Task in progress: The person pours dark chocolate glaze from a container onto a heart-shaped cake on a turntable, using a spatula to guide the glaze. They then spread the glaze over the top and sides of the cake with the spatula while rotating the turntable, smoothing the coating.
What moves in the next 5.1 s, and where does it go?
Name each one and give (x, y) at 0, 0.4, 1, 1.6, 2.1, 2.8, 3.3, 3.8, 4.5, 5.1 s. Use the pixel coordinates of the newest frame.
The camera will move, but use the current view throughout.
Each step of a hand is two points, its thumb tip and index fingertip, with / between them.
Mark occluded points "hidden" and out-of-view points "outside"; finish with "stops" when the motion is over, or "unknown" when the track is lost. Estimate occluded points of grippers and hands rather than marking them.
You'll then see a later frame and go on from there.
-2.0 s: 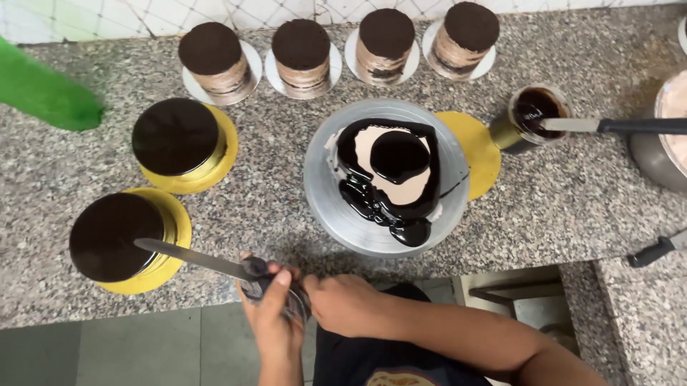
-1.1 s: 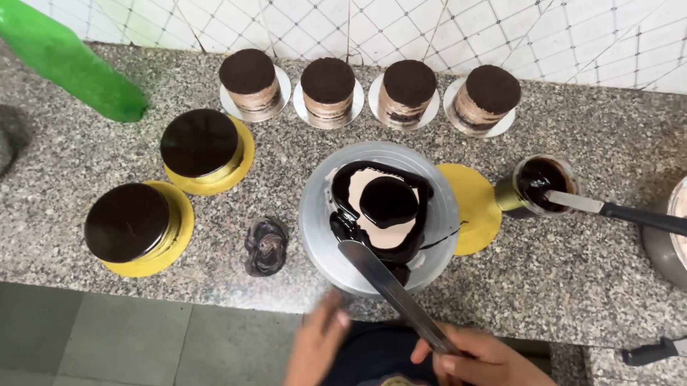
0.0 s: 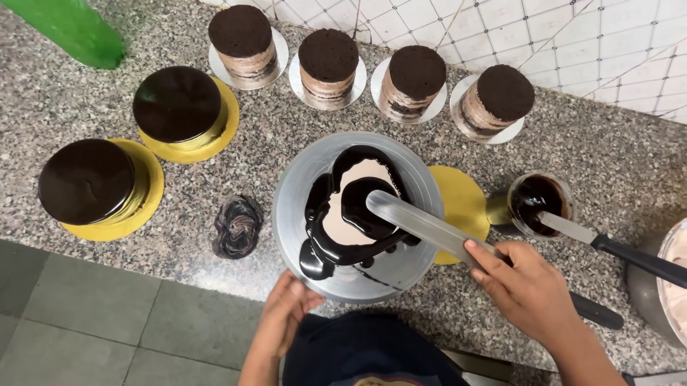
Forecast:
long palette knife with black handle: (492, 258) (482, 264) (498, 255) (506, 257) (505, 252) (503, 270) (496, 281) (492, 295) (514, 302) (507, 284)
left hand: (294, 275)/(307, 262) (302, 290)/(301, 264) (304, 285)/(302, 266) (306, 285)/(306, 267) (282, 267)/(291, 253) (317, 304)/(325, 287) (270, 265)/(282, 253) (284, 272)/(296, 264) (284, 274)/(296, 264) (295, 280)/(307, 274)
right hand: (475, 276)/(469, 243) (464, 281)/(456, 250) (475, 271)/(469, 238) (481, 272)/(475, 240) (491, 270)/(485, 230) (487, 286)/(481, 248) (479, 303)/(470, 267) (478, 314)/(467, 276) (492, 318)/(484, 282) (490, 302)/(490, 262)

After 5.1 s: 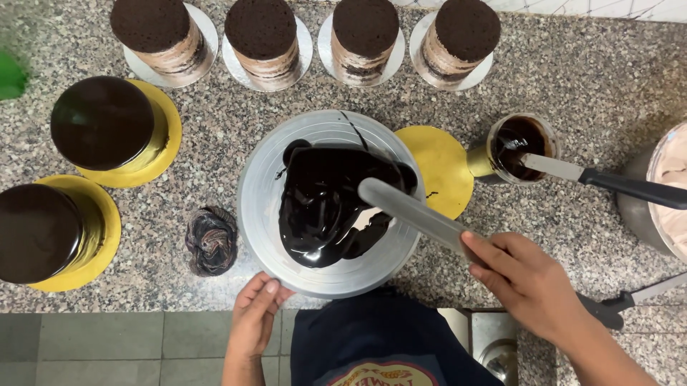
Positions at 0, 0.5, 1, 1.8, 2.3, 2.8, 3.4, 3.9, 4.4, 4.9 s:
long palette knife with black handle: (488, 252) (474, 218) (462, 280) (495, 247) (480, 237) (478, 240) (487, 249) (486, 249) (481, 247) (480, 250)
left hand: (276, 284)/(288, 274) (262, 265)/(271, 257) (284, 290)/(292, 278) (283, 287)/(290, 275) (282, 285)/(290, 274) (288, 287)/(298, 275) (289, 290)/(298, 285) (271, 282)/(282, 274) (289, 293)/(297, 287) (280, 286)/(290, 284)
right hand: (474, 273)/(468, 232) (456, 240)/(435, 206) (448, 299)/(442, 270) (477, 267)/(473, 226) (462, 265)/(452, 228) (464, 262)/(447, 227) (472, 270)/(454, 236) (471, 270)/(457, 234) (467, 270)/(452, 231) (465, 272)/(451, 236)

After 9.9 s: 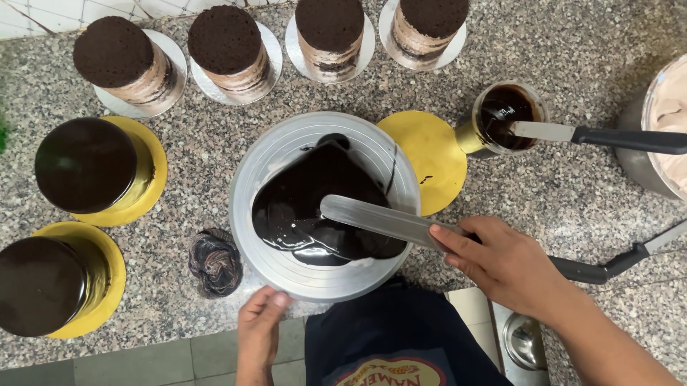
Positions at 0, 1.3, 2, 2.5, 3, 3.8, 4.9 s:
long palette knife with black handle: (463, 240) (461, 242) (463, 241) (458, 241) (456, 243) (451, 258) (510, 312)
left hand: (288, 299)/(293, 288) (285, 298)/(292, 289) (273, 292)/(278, 281) (272, 290)/(277, 279) (275, 293)/(280, 282) (273, 291)/(278, 279) (232, 271)/(206, 255)
right hand: (450, 264)/(431, 228) (447, 267)/(430, 229) (449, 266)/(432, 228) (447, 266)/(431, 228) (446, 267)/(428, 232) (441, 283)/(422, 247) (518, 313)/(498, 277)

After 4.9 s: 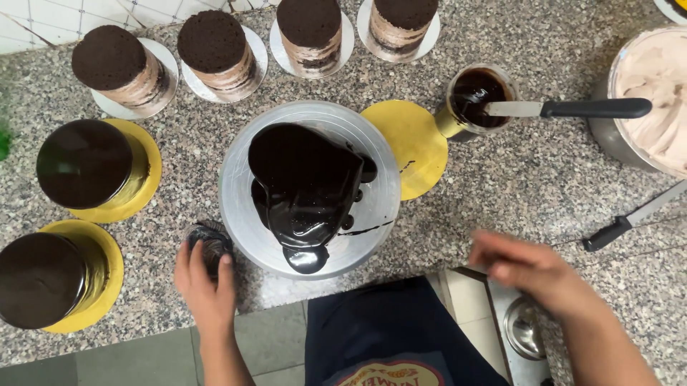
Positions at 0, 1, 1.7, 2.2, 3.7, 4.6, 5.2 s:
long palette knife with black handle: (492, 277) (521, 266) (503, 273) (319, 316) (473, 291) outside (630, 324)
dark crumpled cloth: (209, 251) (217, 250) (232, 278) (217, 340) (293, 285) (429, 210) (488, 252)
left hand: (223, 259)/(198, 245) (242, 255)/(211, 237) (240, 278)/(223, 270) outside/(212, 348) (318, 279)/(286, 260) (461, 221)/(444, 184) (529, 249)/(502, 199)
right hand: (499, 278)/(478, 245) (503, 266)/(520, 236) (488, 261)/(502, 233) (352, 351)/(324, 316) (468, 274)/(454, 267) outside (611, 339)/(636, 316)

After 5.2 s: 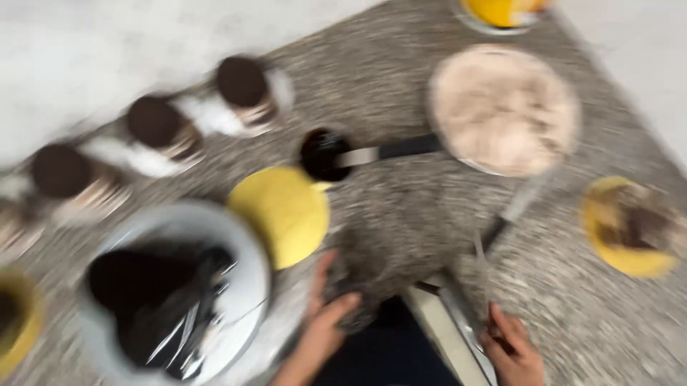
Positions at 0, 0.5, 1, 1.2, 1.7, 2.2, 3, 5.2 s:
long palette knife with black handle: (491, 316) outside (347, 338) (334, 319) (324, 319) (329, 327) (329, 349) (596, 248)
dark crumpled cloth: (346, 300) outside outside outside outside outside outside hidden
round silver cake turntable: (172, 295) (172, 295) (172, 295) (166, 284) (176, 292) (175, 295) (168, 296) (168, 268)
heart-shaped chocolate-glazed cake: (150, 300) (150, 300) (150, 300) (142, 281) (155, 290) (156, 294) (155, 295) (148, 264)
left hand: (351, 300)/(330, 253) outside outside outside outside outside outside/(209, 371) unknown
right hand: (481, 337)/(493, 306) outside/(310, 376) (343, 339)/(342, 325) (322, 336)/(322, 296) (302, 322)/(296, 294) (294, 329)/(288, 301) (301, 359)/(289, 325) (582, 250)/(566, 215)

